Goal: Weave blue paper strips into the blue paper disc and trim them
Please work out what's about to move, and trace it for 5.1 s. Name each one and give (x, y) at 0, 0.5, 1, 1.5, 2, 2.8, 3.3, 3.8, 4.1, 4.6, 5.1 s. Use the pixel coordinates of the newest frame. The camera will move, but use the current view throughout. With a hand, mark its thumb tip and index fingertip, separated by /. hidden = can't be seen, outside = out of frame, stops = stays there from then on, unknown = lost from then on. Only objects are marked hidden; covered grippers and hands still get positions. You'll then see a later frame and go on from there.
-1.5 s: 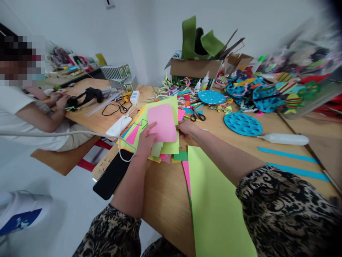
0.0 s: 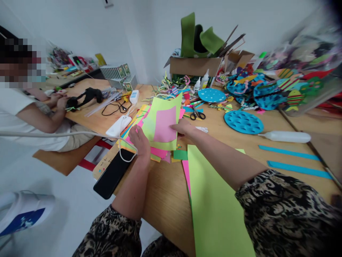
small light pink paper sheet: (166, 125) (164, 125) (161, 118) (158, 117) (158, 116) (158, 114) (156, 116) (156, 116) (156, 117) (154, 115) (154, 114)
stack of assorted colored paper: (156, 129) (155, 130) (157, 127) (155, 123) stops
left hand: (137, 127)/(139, 125) (139, 127)/(142, 126) (143, 126)/(146, 121) (152, 134)/(154, 125) (147, 130)/(146, 132) (152, 130)/(150, 132) (156, 134)/(151, 134) (156, 134)/(152, 134) (156, 135)/(154, 138) (153, 133)/(149, 137) (152, 134)/(149, 137)
right hand: (171, 127)/(172, 127) (167, 123)/(170, 127) (165, 122)/(165, 118) (170, 106)/(166, 114) (172, 124)/(170, 126) (159, 128)/(161, 120) (162, 132)/(163, 121) (159, 131)/(163, 120) (157, 131)/(162, 121) (164, 133)/(162, 127) (162, 132)/(161, 122)

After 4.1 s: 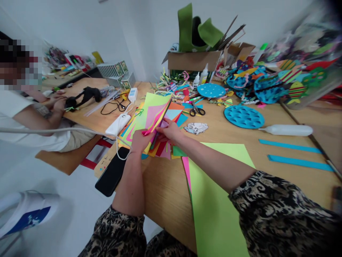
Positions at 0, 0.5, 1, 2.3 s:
right hand: (156, 128)/(161, 119) (163, 130)/(161, 124) (161, 129)/(160, 119) (159, 124)/(157, 126)

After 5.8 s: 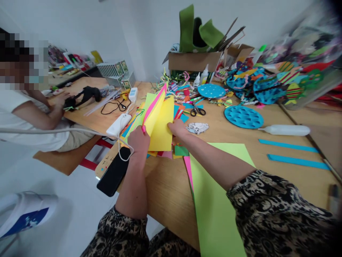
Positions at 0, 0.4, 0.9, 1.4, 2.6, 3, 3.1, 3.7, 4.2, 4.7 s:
small light pink paper sheet: hidden hidden (151, 112) (155, 114) (156, 118) (151, 112) (149, 111) (152, 112) (153, 117) (150, 113)
stack of assorted colored paper: (153, 114) (152, 115) (157, 117) (159, 121) (158, 120) (157, 119) (155, 118) (157, 118) (151, 118) (155, 117)
yellow paper sheet: hidden (188, 127) (237, 205) (217, 200) stops
left hand: (143, 127)/(142, 131) (143, 127)/(143, 131) (149, 130)/(148, 132) (152, 132)/(150, 134) (160, 139)/(155, 129) (148, 134)/(146, 132) (145, 132)/(143, 130) (148, 134)/(147, 131) (160, 138)/(156, 131) (149, 136)/(149, 133)

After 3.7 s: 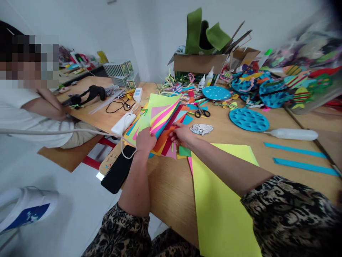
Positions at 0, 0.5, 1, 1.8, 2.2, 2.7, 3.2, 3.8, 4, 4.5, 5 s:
left hand: (153, 134)/(151, 131) (165, 138)/(160, 131) (154, 136)/(154, 133) (152, 133)/(151, 132) (152, 133)/(151, 132) (151, 132)/(149, 130) stops
right hand: (173, 132)/(170, 124) (170, 127)/(165, 122) (160, 146)/(163, 135) (167, 139)/(164, 139) (167, 139)/(165, 140) (166, 134)/(163, 135) (167, 133)/(163, 135) (169, 135)/(163, 137) (167, 136)/(164, 137) (156, 145)/(160, 140) (162, 135)/(168, 135)

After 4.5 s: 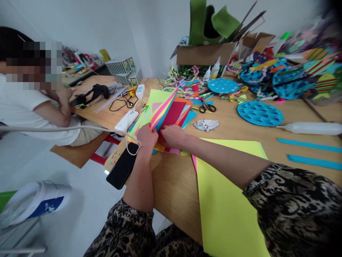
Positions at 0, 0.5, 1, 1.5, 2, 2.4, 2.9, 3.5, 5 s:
small light pink paper sheet: (156, 107) (155, 107) (156, 107) (154, 107) (155, 107) (155, 107) (157, 108) (158, 108) (163, 116)
orange paper sheet: (184, 114) (183, 113) (180, 115) (180, 114) (174, 122) (186, 121) (225, 142) (284, 220) (245, 202)
left hand: (153, 130)/(151, 126) (153, 129)/(150, 125) (153, 129)/(151, 125) (151, 128)/(150, 124) (149, 127)/(149, 124) (152, 128)/(151, 126) (153, 129)/(152, 127) (154, 130)/(152, 127) (174, 139)/(165, 134)
right hand: (159, 142)/(163, 137) (165, 131)/(171, 131) (163, 125)/(168, 125) (168, 122)/(165, 123) (178, 112)/(174, 117) (194, 120)/(190, 121) (243, 147)/(235, 146) (318, 221)/(304, 220) (281, 205)/(278, 186)

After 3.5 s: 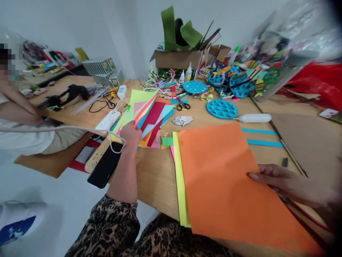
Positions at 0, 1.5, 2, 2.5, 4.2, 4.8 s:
small light pink paper sheet: (138, 107) (144, 115) (144, 115) (144, 115) (140, 111) (137, 113)
orange paper sheet: (227, 180) (211, 178) (206, 179) stops
left hand: (136, 128)/(134, 125) (155, 135)/(147, 131) (169, 145)/(165, 133) (163, 124)/(157, 116) (151, 122)/(154, 120) (145, 123)/(148, 113)
right hand: (249, 179)/(244, 181) (235, 177)/(235, 164) unknown

